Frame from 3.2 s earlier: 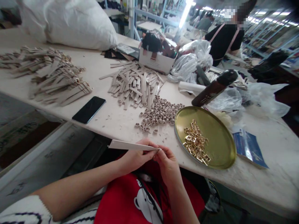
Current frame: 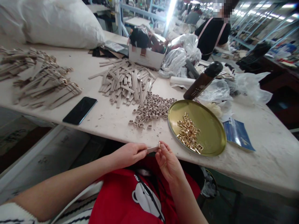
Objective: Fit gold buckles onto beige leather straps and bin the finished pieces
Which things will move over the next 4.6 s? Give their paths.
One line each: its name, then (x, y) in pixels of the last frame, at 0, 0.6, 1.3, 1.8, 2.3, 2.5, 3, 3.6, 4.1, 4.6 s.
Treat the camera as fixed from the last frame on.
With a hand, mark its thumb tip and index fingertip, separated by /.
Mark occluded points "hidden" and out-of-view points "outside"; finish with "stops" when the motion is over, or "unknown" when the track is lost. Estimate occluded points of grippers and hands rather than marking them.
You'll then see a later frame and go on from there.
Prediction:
beige leather strap: (139, 154) (141, 151) (140, 159) (134, 147) (130, 141) (131, 144) (131, 152) (137, 151) (140, 148) (142, 150)
gold buckle: (160, 145) (150, 148) (149, 154) hidden hidden hidden hidden (145, 149) (153, 147) (160, 149)
small beige leather loop: hidden hidden hidden hidden (149, 126) (147, 130) (150, 143) (148, 150) (151, 150) (151, 150)
left hand: (149, 152)/(145, 159) (151, 151)/(150, 151) (150, 158)/(149, 161) (146, 141)/(139, 145) (141, 131)/(140, 136) (142, 133)/(140, 137) (146, 146)/(144, 152) (145, 150)/(147, 144) (151, 149)/(146, 149) (151, 151)/(149, 153)
right hand: (161, 145)/(162, 143) (153, 150)/(153, 150) (152, 156)/(153, 157) (146, 144)/(143, 148) (149, 126)/(148, 128) (148, 130)/(148, 130) (150, 142)/(151, 141) (158, 144)/(151, 148) (152, 149)/(151, 152) (154, 148)/(155, 147)

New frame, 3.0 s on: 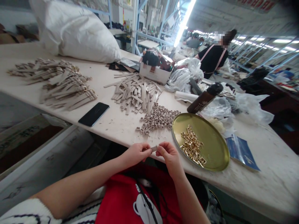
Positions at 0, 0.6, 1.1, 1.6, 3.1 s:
beige leather strap: (139, 155) (145, 154) (148, 152) (149, 155) (149, 165)
gold buckle: hidden (153, 153) (160, 152) (166, 155) (165, 166)
small beige leather loop: hidden hidden hidden (154, 155) (156, 165)
small beige leather loop: (157, 148) (156, 154) (158, 155) (158, 155) (159, 165)
left hand: (153, 150)/(151, 157) (153, 155)/(154, 149) (158, 155)/(153, 154) (158, 156)/(155, 158) (161, 167)/(155, 171)
right hand: (158, 147)/(158, 146) (166, 149)/(159, 153) (160, 154)/(157, 157) (160, 153)/(161, 154) (162, 163)/(159, 163)

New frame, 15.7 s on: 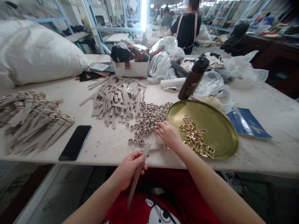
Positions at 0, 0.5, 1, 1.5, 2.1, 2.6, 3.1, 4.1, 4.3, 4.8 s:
beige leather strap: (138, 172) (138, 172) (148, 167) (146, 169) (148, 166) (150, 163) (146, 168) (146, 178) (149, 178) (149, 185)
small beige leather loop: (156, 128) (160, 134) (163, 146) (164, 155) (152, 161) (155, 160) (148, 160) (151, 171) (152, 173) hidden
gold buckle: hidden hidden hidden hidden hidden hidden (159, 162) (165, 165) (157, 172) (159, 176)
left hand: (147, 157)/(146, 157) (148, 155)/(149, 156) (157, 154)/(159, 158) (157, 163)/(157, 172) (155, 162)/(158, 165) (157, 161)/(156, 168) (158, 160)/(156, 162) (157, 174)/(154, 182) (157, 175)/(158, 178) (159, 174)/(156, 180)
right hand: (157, 130)/(157, 126) (159, 136)/(162, 135) (166, 143)/(165, 141) (164, 159)/(162, 154) (162, 162)/(161, 158) (185, 129)/(183, 130) (158, 168)/(159, 167) (167, 166)/(164, 158) (158, 172)/(156, 171) (162, 172)/(160, 174)

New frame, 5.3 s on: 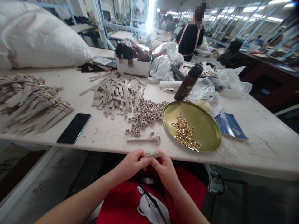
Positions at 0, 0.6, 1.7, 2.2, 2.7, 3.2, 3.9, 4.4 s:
beige leather strap: (142, 161) (132, 149) (135, 159) (136, 157) (138, 158) (140, 162) (142, 162) (144, 170)
small beige leather loop: hidden hidden hidden hidden hidden hidden (146, 161) (147, 169)
gold buckle: (148, 157) hidden hidden (149, 150) (147, 156) (157, 156) (158, 159) hidden
small beige leather loop: hidden (151, 131) (151, 150) (149, 153) (148, 159) (150, 159) (150, 160) (150, 169)
left hand: (152, 160)/(144, 164) (141, 143)/(141, 146) (146, 154)/(141, 163) (144, 158)/(147, 153) (147, 158)/(144, 154) (147, 163)/(143, 163) (150, 166)/(150, 165) (152, 171)/(150, 170)
right hand: (150, 159)/(151, 161) (151, 131)/(151, 130) (152, 151)/(154, 152) (150, 152)/(149, 150) (152, 156)/(148, 155) (153, 159)/(153, 162) (151, 160)/(152, 158) (153, 169)/(152, 171)

